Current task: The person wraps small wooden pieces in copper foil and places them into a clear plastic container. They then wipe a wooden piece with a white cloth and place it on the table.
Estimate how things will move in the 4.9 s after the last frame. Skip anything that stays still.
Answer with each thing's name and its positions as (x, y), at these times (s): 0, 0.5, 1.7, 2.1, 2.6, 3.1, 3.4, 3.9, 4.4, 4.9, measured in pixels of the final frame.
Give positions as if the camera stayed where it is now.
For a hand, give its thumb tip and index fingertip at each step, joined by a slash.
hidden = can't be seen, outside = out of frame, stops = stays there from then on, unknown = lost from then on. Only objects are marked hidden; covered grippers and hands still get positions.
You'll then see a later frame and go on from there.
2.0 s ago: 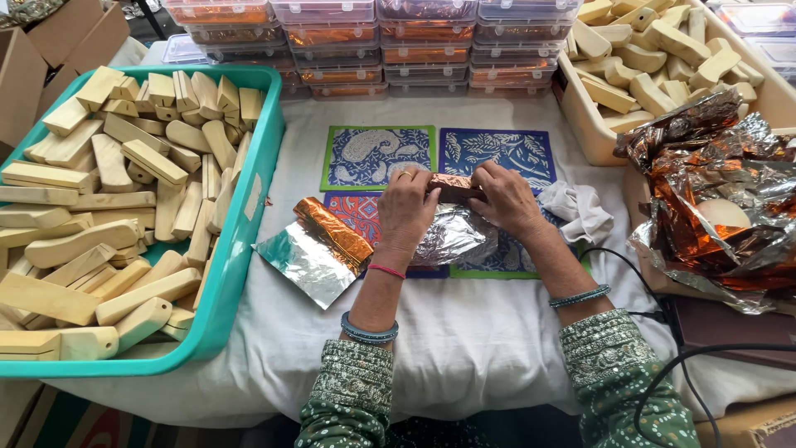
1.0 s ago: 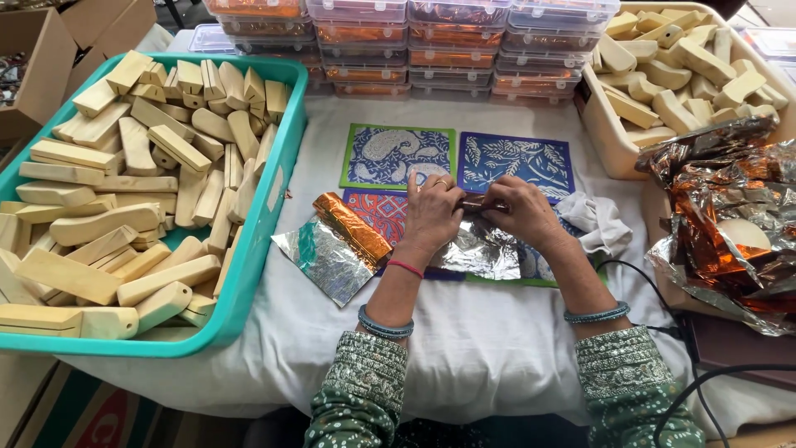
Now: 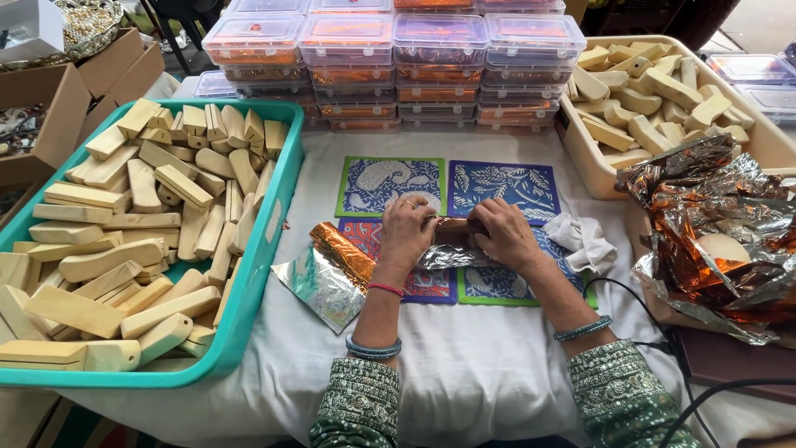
dark copper-brown foil sheet: (453, 234) (454, 234) (451, 245) (444, 256) (452, 239) (444, 250) (453, 252) (460, 246) (459, 253) (455, 256)
left hand: (436, 222)/(434, 217) (432, 230)/(429, 226) (444, 221)/(439, 219) (430, 210)/(428, 212) (438, 235)/(430, 233) (425, 209)/(421, 192) (453, 232)/(442, 220) (447, 237)/(441, 232) (442, 242)/(441, 227) (446, 243)/(445, 240)
right hand: (477, 237)/(474, 220) (470, 240)/(470, 217) (468, 262)/(463, 246) (469, 270)/(461, 254) (475, 251)/(474, 234) (474, 264)/(471, 244) (476, 265)/(469, 242) (475, 242)/(480, 237) (481, 248)/(473, 243) (478, 269)/(472, 251)

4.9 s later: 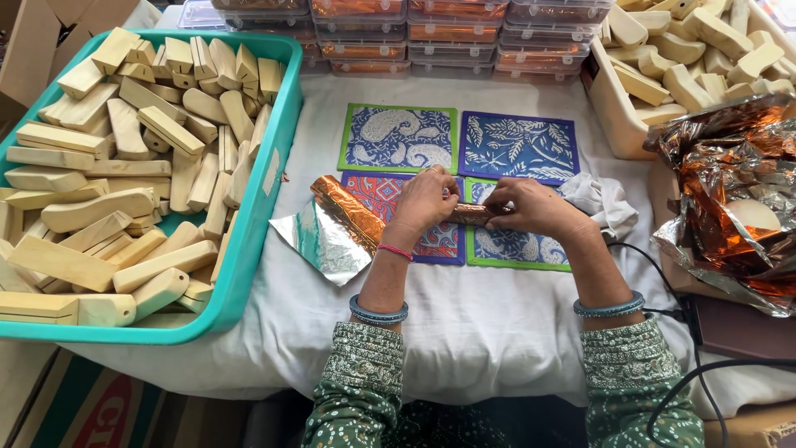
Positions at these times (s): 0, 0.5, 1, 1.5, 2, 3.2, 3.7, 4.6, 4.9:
dark copper-brown foil sheet: (470, 214) (475, 206) (450, 187) (348, 128) (310, 146) stops
bright orange foil sheet: (343, 218) (343, 218) (343, 218) (343, 218) (343, 218) (353, 228) (440, 202) (430, 201) (436, 204)
left hand: (455, 198)/(454, 196) (464, 223)/(452, 203) (458, 199)/(441, 191) (239, 140)/(271, 132) (222, 157)/(259, 139) (240, 149)/(275, 137) (366, 124)/(376, 130) (424, 161)/(417, 160) (427, 169)/(421, 168)
right hand: (489, 228)/(484, 208) (490, 216)/(484, 193) (470, 194)/(461, 172) (393, 130)/(379, 112) (347, 149)/(325, 138) (351, 215)/(361, 195) (451, 197)/(451, 176) (459, 210)/(461, 188) (457, 220)/(452, 186)

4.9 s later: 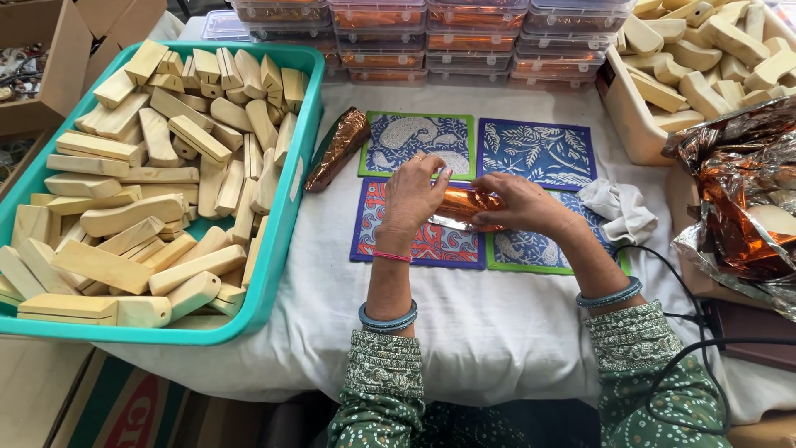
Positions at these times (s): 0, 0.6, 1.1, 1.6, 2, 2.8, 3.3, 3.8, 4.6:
bright orange foil sheet: (463, 207) (462, 212) (453, 214) (373, 217) (325, 230) (352, 198) stops
left hand: (449, 173)/(442, 171) (449, 176)/(442, 170) (439, 155)/(436, 153) (295, 148)/(314, 143) (298, 149)/(318, 146) (279, 153)/(304, 147) (289, 147)/(316, 145) stops
right hand: (478, 223)/(473, 189) (476, 230)/(470, 197) (477, 230)/(474, 211) (390, 217)/(382, 208) (352, 207)/(336, 198) (370, 147)/(351, 145) (357, 154)/(344, 141) (373, 146)/(362, 133) (357, 157)/(337, 133)

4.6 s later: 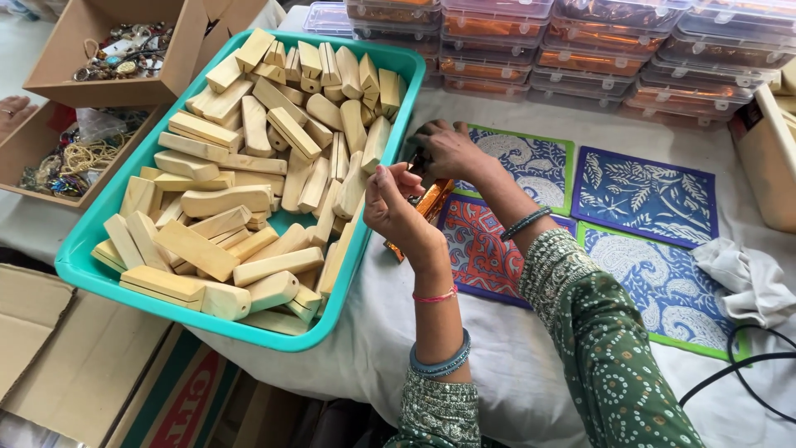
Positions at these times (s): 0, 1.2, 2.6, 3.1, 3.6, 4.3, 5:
dark copper-brown foil sheet: (418, 159) (407, 178) stops
clear hinged plastic container: hidden hidden hidden hidden hidden (594, 282) (637, 225)
left hand: (378, 169)/(406, 169) (598, 282)/(595, 254) (596, 296)/(601, 264) (591, 298)/(595, 267) (574, 290)/(578, 261) (521, 217)/(546, 201) (544, 217)/(588, 231)
right hand: (431, 174)/(415, 146) outside unknown

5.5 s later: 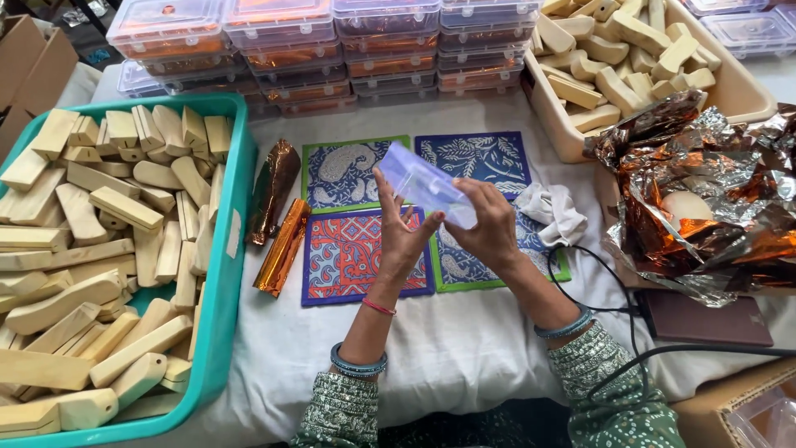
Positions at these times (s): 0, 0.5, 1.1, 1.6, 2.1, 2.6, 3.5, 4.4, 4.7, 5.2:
clear hinged plastic container: (427, 185) (433, 195) (452, 196) (463, 203) (449, 212) (434, 214) (440, 216) (419, 193) (422, 200) (439, 201)
white wiping cloth: (552, 212) (552, 212) (552, 212) (552, 212) (541, 195) (528, 177) (459, 173) (412, 224) (454, 187) (413, 263)
left hand: (443, 215)/(374, 170) (450, 219)/(372, 164) (465, 234)/(392, 164) (394, 203)/(387, 165) (399, 196)/(408, 204) (379, 192)/(401, 195) (389, 198)/(417, 195) (362, 204)/(389, 187) (370, 209)/(394, 195) (378, 212)/(399, 195)
right hand: (445, 214)/(459, 180) (446, 216)/(460, 184) (486, 190)/(493, 177) (495, 180)/(499, 174) (494, 199)/(506, 161) (528, 199)/(529, 181) (458, 191)/(458, 178) (415, 253)/(401, 235) (440, 216)/(435, 205) (415, 284)/(419, 279)

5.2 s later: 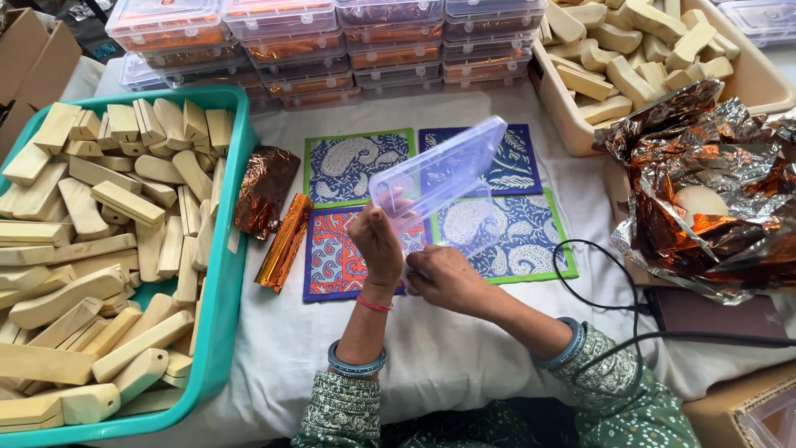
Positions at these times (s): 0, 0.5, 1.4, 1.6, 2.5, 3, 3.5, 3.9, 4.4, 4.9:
bright orange foil sheet: (284, 243) (284, 243) (284, 243) (284, 243) (286, 247) (400, 225) (440, 208) (432, 184) stops
clear hinged plastic container: (440, 197) (419, 194) (440, 174) (444, 166) stops
white wiping cloth: (414, 259) (570, 179) (584, 204) stops
left hand: (378, 209)/(399, 191) (340, 185)/(378, 183) (411, 199)/(389, 179) (416, 201)/(393, 179) (421, 198)/(400, 172) (423, 207)/(402, 178) (403, 202)/(399, 175) (401, 197)/(399, 175) (403, 202)/(409, 178) (403, 202)/(403, 174)
right hand: (417, 280)/(421, 275) (583, 174)/(585, 162) (484, 192)/(490, 177) (405, 213)/(391, 197) (297, 243)/(287, 240) (413, 238)/(404, 223) (447, 210)/(443, 201) (440, 191)/(437, 179) (444, 197)/(442, 179) (453, 198)/(456, 184)

